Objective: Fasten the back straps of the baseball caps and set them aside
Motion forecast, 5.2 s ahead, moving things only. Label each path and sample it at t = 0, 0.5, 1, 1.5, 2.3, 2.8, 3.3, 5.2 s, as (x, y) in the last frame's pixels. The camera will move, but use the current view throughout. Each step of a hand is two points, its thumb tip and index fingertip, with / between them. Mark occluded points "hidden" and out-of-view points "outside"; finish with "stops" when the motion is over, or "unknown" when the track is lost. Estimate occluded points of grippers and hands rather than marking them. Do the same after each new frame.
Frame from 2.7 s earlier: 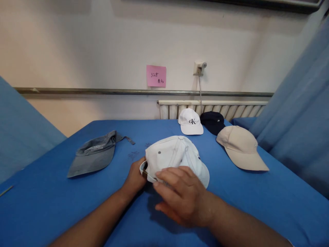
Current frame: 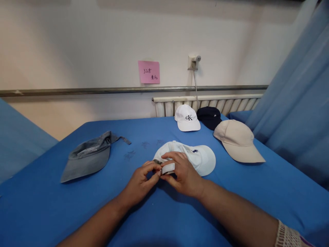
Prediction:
light blue baseball cap: (185, 154) (183, 155) (178, 163) (172, 164) (145, 138) (80, 153) (83, 157) (83, 157)
white CK baseball cap: (187, 118) (187, 118) (187, 118) (187, 118) (187, 118) (187, 118) (187, 118) (163, 156)
left hand: (161, 173)/(163, 175) (163, 174)/(160, 180) (136, 156)/(131, 149) (133, 155)/(124, 142) (142, 152)/(141, 149) (61, 170)/(55, 170) (101, 158)/(95, 151) (149, 153)/(150, 150)
right hand: (163, 176)/(160, 169) (163, 179)/(164, 173) (183, 149)/(184, 144) (193, 144)/(193, 148) (169, 163)/(168, 160) (165, 171)/(166, 169) (166, 164)/(169, 162) (168, 180)/(164, 166)

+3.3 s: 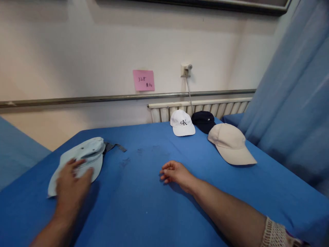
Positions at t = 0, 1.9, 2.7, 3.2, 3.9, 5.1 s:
white CK baseball cap: (182, 123) (157, 163) (158, 160) (162, 158) (164, 158) (144, 155)
left hand: (96, 168)/(90, 161) (144, 161)/(145, 157) (159, 179)/(158, 182) (159, 179)/(156, 170) (160, 179)/(162, 180) (140, 164)/(144, 154)
right hand: (161, 171)/(164, 168) (163, 187)/(159, 173) (162, 187)/(159, 176) (171, 172)/(166, 171) (164, 185)/(159, 178) (169, 173)/(168, 162)

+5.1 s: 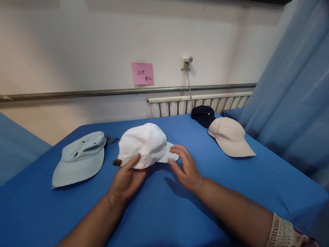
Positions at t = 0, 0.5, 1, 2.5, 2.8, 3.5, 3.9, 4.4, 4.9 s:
white CK baseball cap: (145, 145) (139, 175) (154, 165) hidden (76, 152) stops
beige baseball cap: (230, 137) (230, 137) (230, 137) (230, 137) (230, 137) (228, 133) (227, 135) (226, 134) (172, 147)
right hand: (170, 164)/(169, 154) (161, 167)/(156, 165) (174, 154)/(174, 154) (170, 160)/(171, 159) (173, 156)/(173, 153) (222, 135)/(237, 125) (224, 137)/(232, 128) (240, 149)/(234, 140) (201, 133)/(199, 133)

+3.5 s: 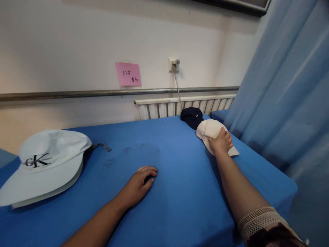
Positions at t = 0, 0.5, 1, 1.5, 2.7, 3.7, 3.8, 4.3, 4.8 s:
beige baseball cap: (214, 135) (213, 137) (212, 136) (158, 153) (160, 156) stops
left hand: (154, 179)/(158, 179) (153, 181)/(158, 179) (153, 182)/(158, 180) (139, 164)/(135, 154) (143, 168)/(143, 166) (141, 172)/(142, 172) (141, 171)/(142, 166) (139, 175)/(138, 168) (141, 175)/(141, 168)
right hand: (209, 138)/(222, 128) (211, 140)/(218, 131) (226, 151)/(220, 142) (188, 138)/(186, 137) (149, 154)/(150, 160) (144, 170)/(142, 174) (144, 170)/(142, 174) (145, 163)/(146, 176) unknown

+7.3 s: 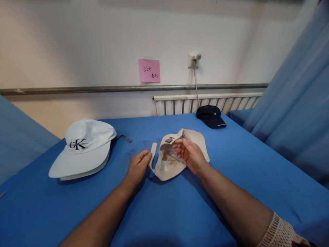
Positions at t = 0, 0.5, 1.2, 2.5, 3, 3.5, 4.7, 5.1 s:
beige baseball cap: (180, 154) (176, 146) (173, 142) (81, 141) stops
navy baseball cap: (210, 116) (210, 116) (210, 116) (210, 116) (209, 114) hidden (180, 145) (178, 146)
left hand: (152, 155)/(150, 163) (142, 148)/(138, 144) (159, 153)/(162, 153) (147, 153)/(142, 165) (178, 159)/(172, 165) (171, 152)/(170, 153) (154, 154)/(156, 150) (156, 153)/(154, 147)
right hand: (184, 139)/(180, 142) (197, 136)/(199, 139) (169, 167)/(162, 156) (173, 156)/(171, 152) (218, 119)/(218, 121) unknown

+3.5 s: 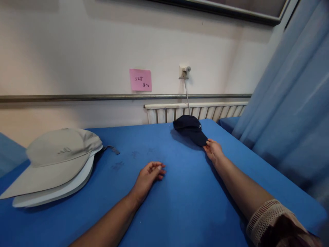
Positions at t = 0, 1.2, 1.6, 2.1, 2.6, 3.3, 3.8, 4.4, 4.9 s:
navy baseball cap: hidden (170, 161) (168, 162) (166, 164) (168, 163) (166, 164) (166, 168) (159, 179) (163, 176)
left hand: (162, 166)/(161, 167) (144, 169)/(146, 164) (145, 168)/(144, 162) (162, 182)/(160, 186) (160, 180)/(161, 177) (156, 178)/(156, 179) (157, 181)/(156, 176) (126, 165)/(125, 157) (157, 188)/(160, 179)

